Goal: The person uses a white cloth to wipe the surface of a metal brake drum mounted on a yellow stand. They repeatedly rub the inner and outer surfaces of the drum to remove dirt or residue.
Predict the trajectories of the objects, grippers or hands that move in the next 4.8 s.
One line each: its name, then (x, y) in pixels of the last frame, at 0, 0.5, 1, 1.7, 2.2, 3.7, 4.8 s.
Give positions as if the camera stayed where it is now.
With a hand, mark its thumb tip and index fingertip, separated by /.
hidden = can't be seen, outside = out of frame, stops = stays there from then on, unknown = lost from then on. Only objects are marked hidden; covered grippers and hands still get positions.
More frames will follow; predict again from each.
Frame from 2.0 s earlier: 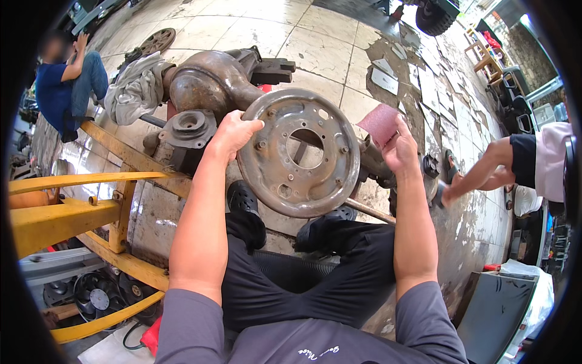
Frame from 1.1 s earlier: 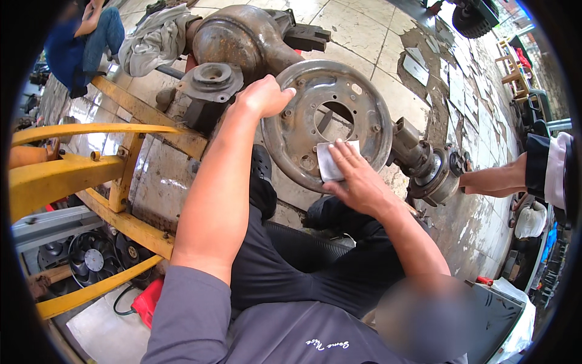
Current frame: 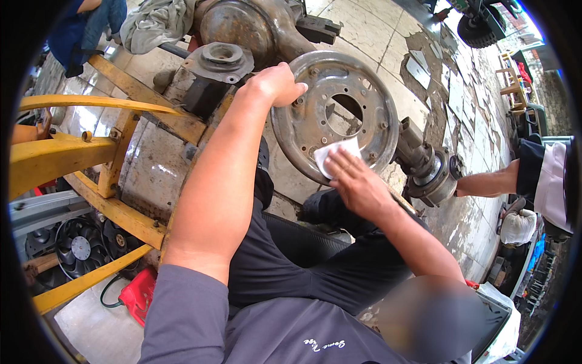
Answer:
white cloth-like sheet with red sandpaper side: (337, 157) (373, 125) (347, 154) (349, 154) (341, 162) (328, 142) (322, 132)
left hand: (302, 87)/(280, 76) (305, 86)/(281, 76) (305, 87)/(280, 76) (303, 87)/(283, 77) (303, 88)/(281, 76) (302, 91)/(282, 79) (299, 80)/(286, 88)
right hand: (332, 183)/(329, 160) (374, 143)/(374, 127) (331, 172)/(332, 146) (336, 169)/(337, 146) (330, 179)/(329, 156) (317, 166)/(312, 138) (314, 160)/(303, 135)

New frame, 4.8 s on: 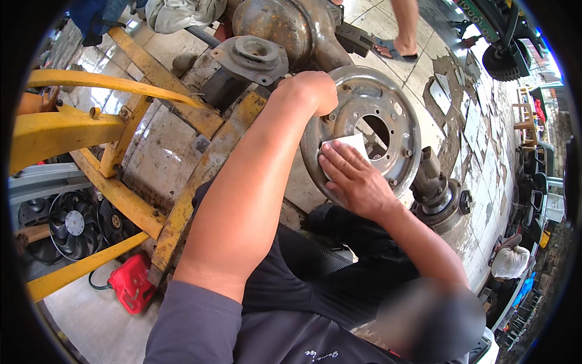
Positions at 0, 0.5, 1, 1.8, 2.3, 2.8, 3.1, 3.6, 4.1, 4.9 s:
white cloth-like sheet with red sandpaper side: (346, 150) (345, 153) (358, 145) (346, 143) (371, 107) (370, 106) (392, 88) (375, 104) (371, 108) (381, 106)
left hand: (330, 91)/(314, 97) (318, 97)/(318, 96) (328, 90)/(314, 91) (327, 82)/(310, 81) (325, 89)/(317, 90) (332, 87)/(316, 89) (335, 88)/(319, 92) (334, 91)/(322, 93) stops
right hand: (333, 177)/(325, 151) (335, 178)/(331, 153) (340, 170)/(341, 144) (334, 166)/(329, 142) (352, 121)/(352, 101) (361, 118)/(365, 101) (386, 102)/(393, 89) (356, 116)/(361, 95) (352, 123)/(354, 101) (361, 122)/(368, 96)

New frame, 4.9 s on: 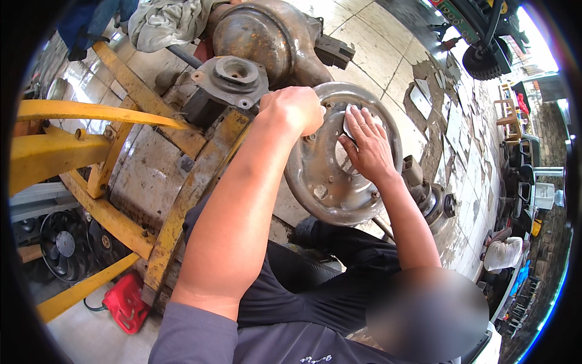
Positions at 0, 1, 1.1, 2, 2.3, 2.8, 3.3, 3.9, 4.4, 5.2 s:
white cloth-like sheet with red sandpaper side: (363, 120) (359, 119) (357, 127) (366, 121) (351, 123) (343, 122) (356, 113) (348, 115) (349, 113) (356, 113)
right hand: (344, 137)/(350, 111) (351, 132)/(354, 110) (341, 142)/(343, 119) (351, 132)/(356, 112) (338, 136)/(338, 115) (333, 135)/(333, 116) (348, 124)/(351, 107) (342, 129)/(342, 110) (341, 128)/(341, 109) (349, 127)/(345, 108)

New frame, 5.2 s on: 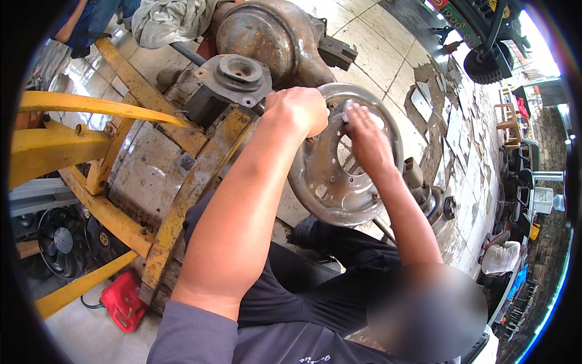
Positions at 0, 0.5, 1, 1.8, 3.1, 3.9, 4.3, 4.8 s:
white cloth-like sheet with red sandpaper side: (357, 114) (361, 115) (350, 120) (358, 129) (365, 123) (352, 127) (356, 124) (357, 123)
left hand: (323, 113)/(306, 111) (322, 113)/(306, 111) (320, 113)/(305, 111) (320, 113)/(304, 110) (316, 110)/(299, 107) (311, 105)/(299, 97) unknown
right hand: (350, 128)/(347, 108) (350, 130)/(351, 110) (344, 138)/(343, 117) (343, 147)/(345, 122) (347, 143)/(345, 120) (341, 141)/(339, 120) (343, 138)/(344, 117) (350, 139)/(346, 114)

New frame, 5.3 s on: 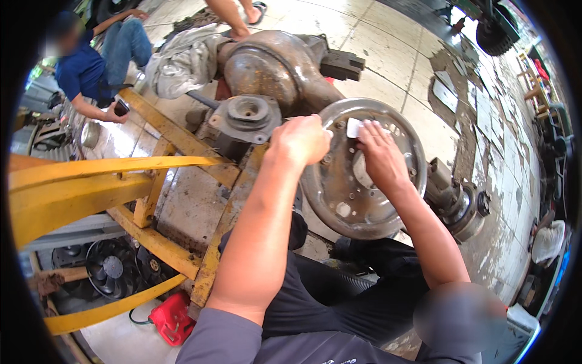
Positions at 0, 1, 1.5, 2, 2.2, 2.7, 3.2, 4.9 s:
white cloth-like sheet with red sandpaper side: (363, 131) (370, 131) (368, 133) (373, 139) (369, 141) (363, 136) (366, 145) (367, 144)
right hand: (361, 148)/(360, 127) (367, 150)/(365, 129) (366, 148)/(365, 132) (368, 156)/(366, 133) (368, 161)/(362, 139) (357, 153)/(355, 131) (360, 160)/(359, 138) (357, 159)/(360, 138)

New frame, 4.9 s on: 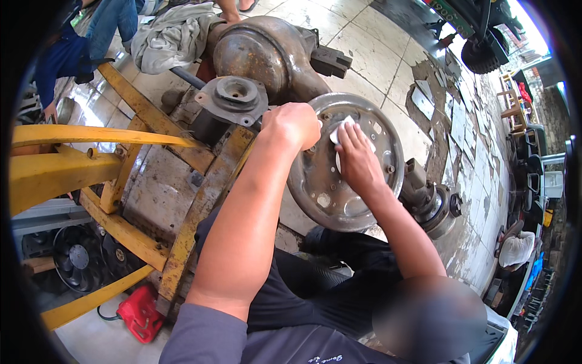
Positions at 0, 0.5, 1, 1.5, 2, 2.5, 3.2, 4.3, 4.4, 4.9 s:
white cloth-like sheet with red sandpaper side: (348, 134) (344, 129) (355, 126) (353, 127) (354, 121) (355, 129) (349, 120) (348, 127) (350, 138) (347, 124)
right hand: (338, 148)/(342, 127) (338, 141)/(341, 121) (343, 139)/(350, 120) (359, 155)/(342, 126) (351, 145)/(346, 118) (348, 146)/(344, 120) (345, 143)/(339, 116) (347, 150)/(338, 121) (347, 155)/(338, 126) (344, 147)/(335, 119)

